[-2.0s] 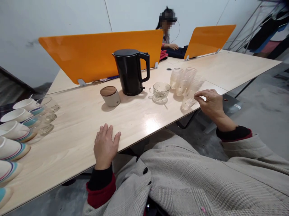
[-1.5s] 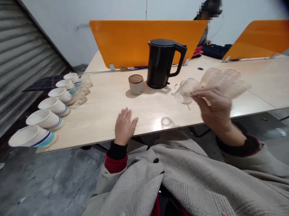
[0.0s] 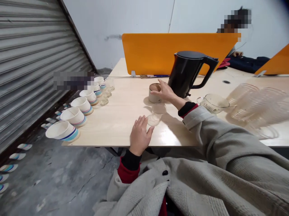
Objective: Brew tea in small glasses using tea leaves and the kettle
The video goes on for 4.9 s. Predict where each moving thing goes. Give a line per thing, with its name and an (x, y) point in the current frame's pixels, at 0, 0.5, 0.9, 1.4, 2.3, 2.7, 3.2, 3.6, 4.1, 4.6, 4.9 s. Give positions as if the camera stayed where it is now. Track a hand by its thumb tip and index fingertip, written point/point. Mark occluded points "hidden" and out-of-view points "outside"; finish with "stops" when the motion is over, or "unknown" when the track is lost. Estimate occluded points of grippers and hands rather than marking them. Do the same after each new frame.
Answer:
beige ceramic tea canister: (155, 95) (167, 85) (168, 130) (157, 131) (158, 129) (158, 129) (160, 130) (162, 132) (164, 135) (165, 137) (166, 138)
round wooden lid: (155, 88) (171, 78) (173, 127) (162, 130) (195, 123) stops
long gold spoon: hidden hidden hidden hidden (223, 109) (224, 108) (243, 101) (218, 115) (179, 136) stops
left hand: (152, 126)/(149, 118) (151, 125)/(148, 117) (157, 139)/(148, 120) (166, 141)/(153, 119) (164, 141)/(152, 119) (164, 141)/(152, 119) (167, 143)/(153, 119) (170, 146)/(155, 121) (171, 148)/(158, 124) (170, 149)/(158, 125) (170, 150)/(158, 126)
right hand: (150, 92)/(154, 80) (163, 85)/(173, 67) (164, 135)/(166, 113) (153, 138)/(157, 116) (186, 124)/(192, 115) (219, 110)/(232, 105) (262, 106)/(254, 104) unknown

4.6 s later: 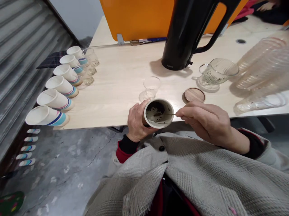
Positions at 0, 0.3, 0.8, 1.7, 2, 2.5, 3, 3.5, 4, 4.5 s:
beige ceramic tea canister: (158, 115) (159, 115) (159, 115) (159, 117) (159, 117) (157, 111) (153, 109) (153, 109) (152, 110) (150, 111)
long gold spoon: (171, 114) (170, 114) (170, 116) (170, 117) (169, 120) (168, 107) (177, 83) (169, 79) (177, 99) (160, 114)
left hand: (164, 126)/(149, 102) (164, 127)/(149, 103) (164, 128)/(150, 103) (164, 128)/(150, 105) (164, 129)/(150, 106) (164, 124)/(147, 100) (161, 121)/(143, 99) (161, 121)/(143, 99) (159, 122)/(141, 100) (159, 123)/(140, 100)
right hand: (182, 116)/(175, 118) (181, 117)/(173, 118) (180, 118)/(174, 120) (179, 119)/(175, 123) (177, 119)/(172, 122) (183, 94)/(183, 100) (198, 72)/(196, 78) (188, 80)/(180, 80) (205, 96)/(197, 97) (166, 116)/(158, 117)

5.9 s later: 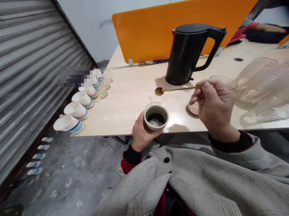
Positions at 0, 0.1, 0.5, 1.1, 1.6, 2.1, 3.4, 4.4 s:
beige ceramic tea canister: (156, 118) (156, 119) (155, 119) (154, 118) (154, 118) (165, 125) (160, 126) (154, 81)
round wooden lid: (193, 109) (193, 109) (193, 109) (193, 109) (193, 109) (195, 108) (161, 122) (154, 73)
long gold spoon: (180, 89) (179, 86) (196, 84) (250, 80) (229, 89) (229, 88) hidden hidden
left hand: (162, 130)/(146, 110) (162, 130)/(146, 110) (161, 130)/(146, 110) (160, 128)/(145, 110) (161, 128)/(146, 110) (172, 136)/(156, 114) (172, 134)/(157, 113) (155, 85)/(151, 74)
right hand: (201, 83)/(197, 87) (197, 86)/(190, 88) (217, 85)/(208, 85) (271, 84)/(258, 82) (231, 91)/(239, 83) (185, 112)/(187, 100) (155, 132)/(152, 113) (181, 110)/(175, 110)

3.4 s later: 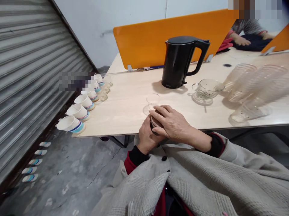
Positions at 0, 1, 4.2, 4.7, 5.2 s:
beige ceramic tea canister: (156, 125) (151, 84) (149, 86) stops
round wooden lid: (156, 121) (150, 78) (149, 80) stops
black electric kettle: (177, 62) (177, 62) (201, 100) (195, 103) (192, 101)
left hand: (168, 132)/(154, 114) (152, 88)/(148, 78) (199, 118)/(181, 104) (190, 112)/(180, 104) (186, 110)/(182, 103)
right hand: (151, 130)/(148, 113) (175, 110)/(171, 110) unknown

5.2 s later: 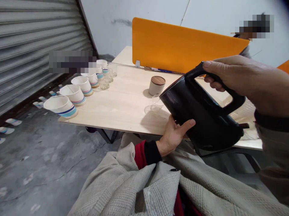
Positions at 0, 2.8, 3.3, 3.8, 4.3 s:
black electric kettle: (202, 112) (188, 72) stops
left hand: (199, 118)/(190, 111) (135, 111)/(133, 107) (128, 129)/(129, 123) (152, 135)/(145, 123) (166, 128)/(165, 117)

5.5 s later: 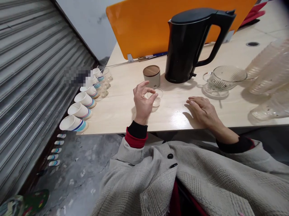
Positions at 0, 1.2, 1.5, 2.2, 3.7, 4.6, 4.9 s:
left hand: (155, 91)/(155, 93) (146, 109)/(142, 102) (150, 110)/(141, 101) (148, 111)/(141, 102) unknown
right hand: (190, 102)/(184, 104) (170, 110)/(172, 99) (166, 111)/(169, 99) (164, 112)/(169, 99) (168, 110)/(169, 99) stops

